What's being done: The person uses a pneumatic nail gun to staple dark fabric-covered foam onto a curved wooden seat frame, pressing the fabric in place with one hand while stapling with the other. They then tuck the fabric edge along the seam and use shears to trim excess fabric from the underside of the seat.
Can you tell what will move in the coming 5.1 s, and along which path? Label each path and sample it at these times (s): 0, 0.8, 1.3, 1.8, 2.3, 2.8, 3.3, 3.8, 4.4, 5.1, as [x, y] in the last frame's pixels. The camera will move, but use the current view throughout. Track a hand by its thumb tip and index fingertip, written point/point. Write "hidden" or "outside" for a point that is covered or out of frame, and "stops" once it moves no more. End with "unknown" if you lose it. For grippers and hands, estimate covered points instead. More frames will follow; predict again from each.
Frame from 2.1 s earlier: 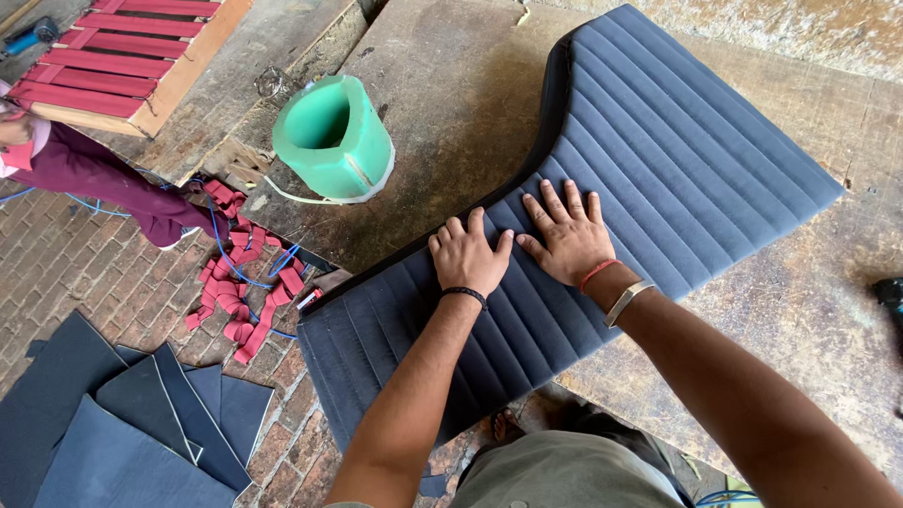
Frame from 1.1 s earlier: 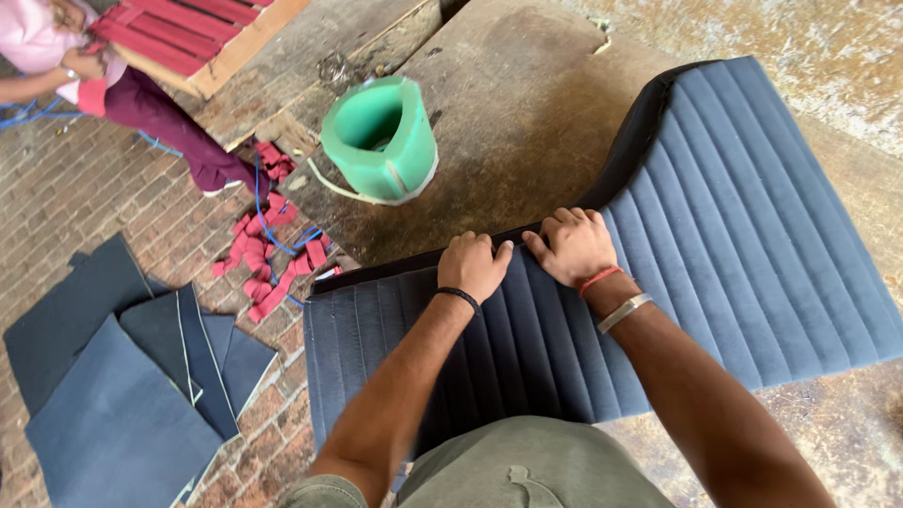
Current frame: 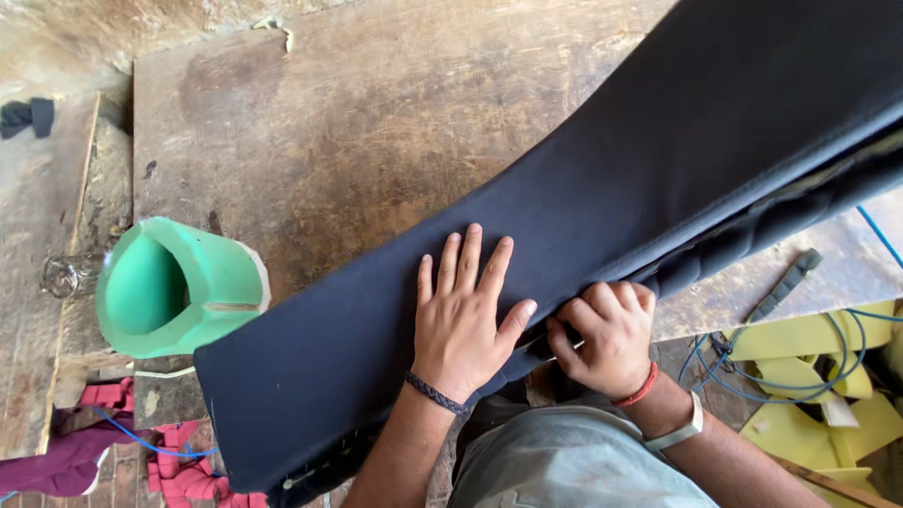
dark blue upholstered curved seat frame: [543, 254] [565, 250] [665, 231] [788, 213] [767, 204] [661, 219] [585, 236] [578, 238] [616, 209] [603, 199]
left hand: [532, 301]/[505, 234] [649, 269]/[589, 196] [870, 116]/outside [846, 107]/outside [716, 188]/[702, 146] [705, 200]/[670, 172] [560, 310]/[548, 279] [532, 340]/[509, 316] [547, 351]/[503, 325] [541, 349]/[497, 322]
right hand: [551, 324]/[564, 318] [800, 300]/[801, 285] outside outside outside [896, 214]/[879, 209] [602, 335]/[578, 311] [588, 345]/[561, 316] [575, 355]/[533, 322] [566, 349]/[529, 313]

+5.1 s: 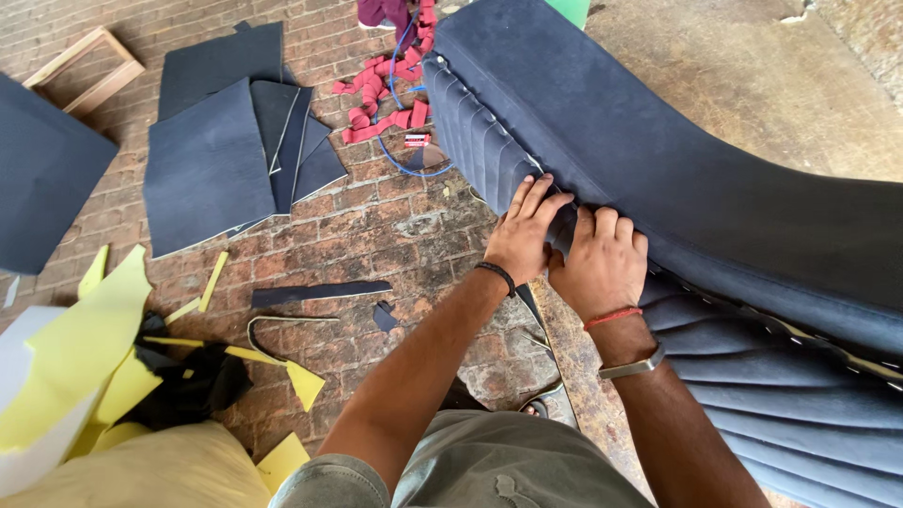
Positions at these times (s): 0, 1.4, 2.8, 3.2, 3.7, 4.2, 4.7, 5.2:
dark blue upholstered curved seat frame: [713, 261] [663, 233] [742, 206] [751, 203] [706, 197] [716, 197] [783, 216] [811, 209]
blue pneumatic staple gun: outside outside outside outside outside outside outside [812, 483]
left hand: [546, 250]/[570, 196] [526, 206]/[550, 172] [544, 274]/[578, 224] [564, 254]/[602, 202] [588, 236]/[625, 217] [638, 248]/[659, 226] [710, 273]/[748, 250] [763, 276]/[819, 258]
right hand: [556, 254]/[587, 209] [586, 233]/[599, 232] [730, 238]/[739, 242] [729, 237]/[737, 244] [719, 254]/[726, 248] [694, 344]/[697, 339] [783, 492]/outside [770, 470]/[799, 480]

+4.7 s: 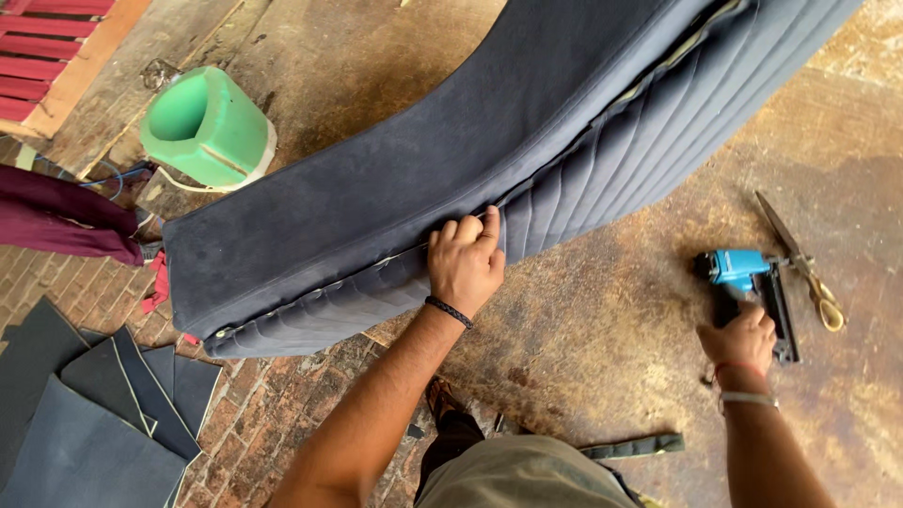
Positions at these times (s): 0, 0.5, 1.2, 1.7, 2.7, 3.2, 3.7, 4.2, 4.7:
dark blue upholstered curved seat frame: [494, 169] [504, 150] [493, 156] [504, 163] [491, 148] [493, 129] [502, 132] [507, 141] [503, 152]
blue pneumatic staple gun: [744, 292] [697, 306] [643, 230] [640, 218] [710, 238] [792, 177] [832, 105] [750, 137] [720, 164]
left hand: [494, 246]/[498, 211] [524, 218]/[542, 176] [590, 209]/[610, 140] [587, 206]/[591, 165] [642, 163]/[683, 84] [690, 131]/[735, 17] [685, 142]/[710, 55] [681, 148]/[702, 71] [670, 164]/[693, 89]
right hand: [697, 318]/[749, 294] [672, 319]/[694, 305] [626, 273]/[656, 271] [642, 273]/[668, 241] [672, 280]/[716, 253] [731, 230]/[748, 228] [776, 177]/[829, 202] [765, 205]/[799, 148] [739, 231]/[769, 162]

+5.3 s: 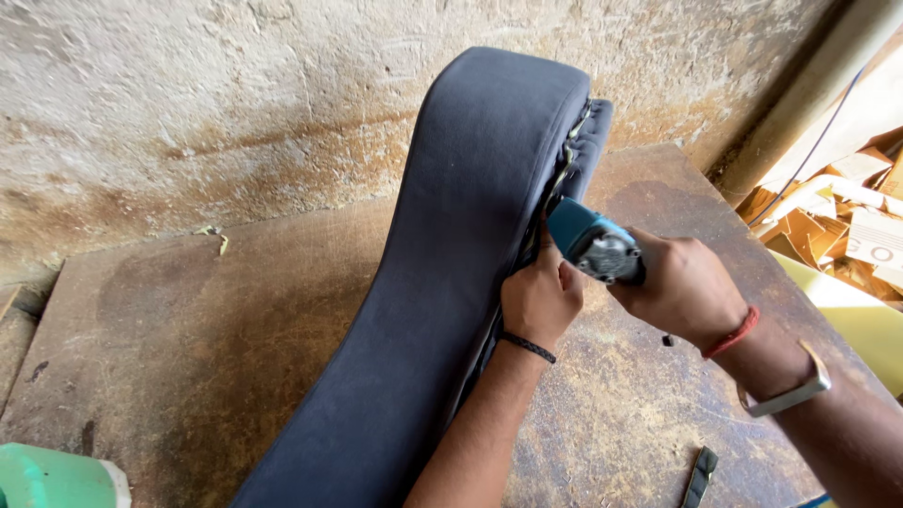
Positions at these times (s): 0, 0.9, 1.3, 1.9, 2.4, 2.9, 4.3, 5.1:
dark blue upholstered curved seat frame: [437, 317] [455, 277] [456, 281] [482, 294] [519, 314] [504, 303] [508, 285] [457, 317]
blue pneumatic staple gun: [598, 247] [676, 104] [671, 96] [640, 305] [658, 369] stops
brass-handled shears: [646, 273] [646, 273] [646, 273] [646, 273] [650, 272] [625, 281] [633, 216] [652, 192]
left hand: [564, 271]/[544, 226] [577, 221]/[556, 151] [576, 223]/[558, 153] [555, 225]/[554, 159] [536, 227]/[533, 164] [516, 147]/[533, 136] [530, 127]/[524, 124] [547, 130]/[550, 126]
right hand: [618, 276]/[617, 254] [644, 138]/[663, 143] [632, 136]/[660, 141] [634, 332]/[642, 298] [668, 293]/[658, 279] [613, 306]/[624, 316] [630, 257]/[616, 302] [652, 218]/[649, 267]

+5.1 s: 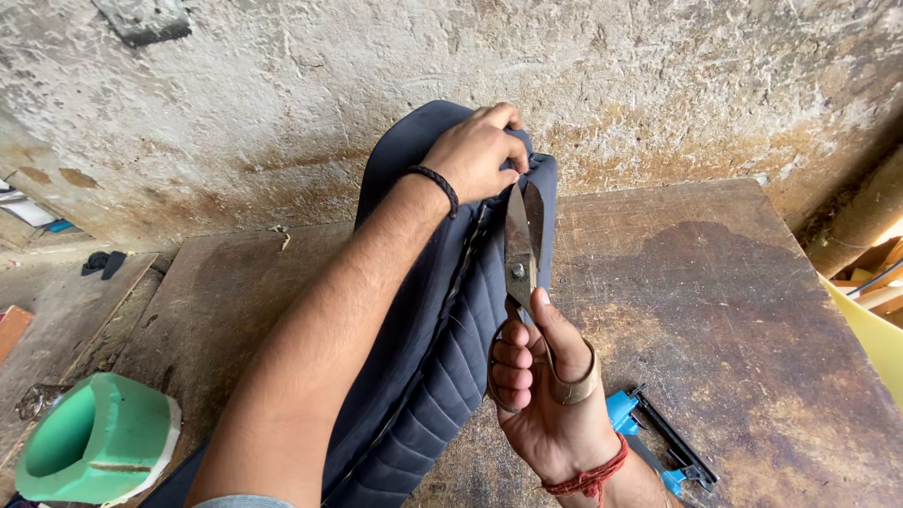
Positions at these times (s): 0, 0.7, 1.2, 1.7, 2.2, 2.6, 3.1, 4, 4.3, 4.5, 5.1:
brass-handled shears: [519, 271] [524, 263] [515, 265] [543, 394] [540, 416] [504, 464] [480, 481] [476, 411] [487, 407] [461, 441] [434, 429]
left hand: [514, 177]/[518, 174] [512, 177]/[506, 178] [518, 164]/[508, 165] [438, 381]/[439, 383] [479, 373]/[485, 379] [372, 444]/[369, 442] outside/[310, 499] [352, 464]/[346, 472] outside outside outside
right hand: [545, 292]/[528, 341] [549, 281]/[536, 332] [532, 279]/[524, 326] [569, 433]/[567, 470] [564, 454]/[567, 491] [538, 490]/outside outside [520, 441]/[518, 398] [509, 441]/[526, 410] [487, 481]/[501, 435] [458, 445]/[458, 417]

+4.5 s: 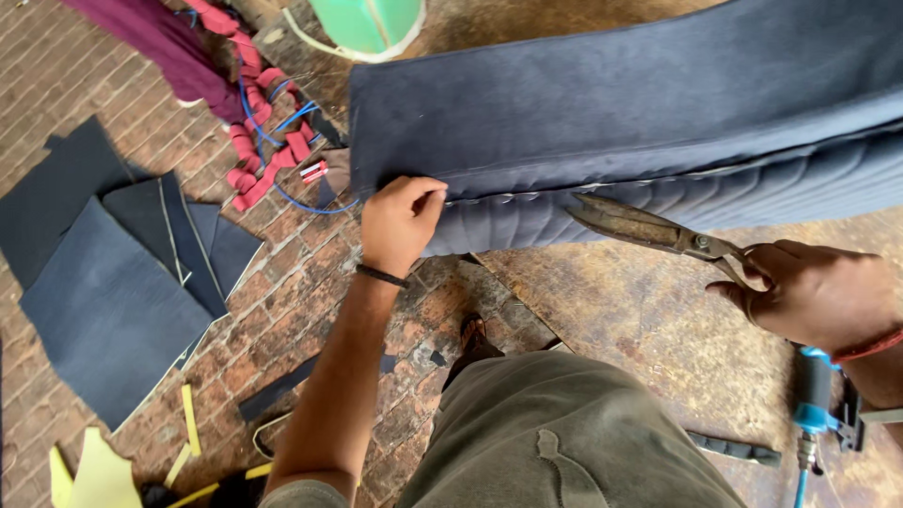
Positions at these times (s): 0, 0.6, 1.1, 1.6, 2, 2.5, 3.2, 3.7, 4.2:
dark blue upholstered curved seat frame: [684, 127] [684, 127] [684, 127] [684, 127] [684, 127] [665, 121] [646, 121] [650, 119] [639, 120]
brass-handled shears: [700, 243] [660, 214] [634, 210] [548, 202] [545, 204] [557, 205] [534, 207] [536, 200] [522, 200]
left hand: [442, 189]/[441, 184] [386, 205]/[386, 198] [391, 204]/[391, 198] [374, 206]/[372, 199] [522, 226]/[509, 190] [562, 222]/[522, 199] [544, 220]/[512, 204] [536, 208]/[513, 196] [532, 215]/[503, 200]
right hand: [709, 289]/[755, 270] [683, 244]/[706, 223] [656, 244]/[679, 218] [582, 228]/[600, 200] [580, 236]/[587, 201] [581, 236]/[605, 210] [556, 235]/[584, 208] [559, 215]/[582, 207] [549, 231]/[588, 213]

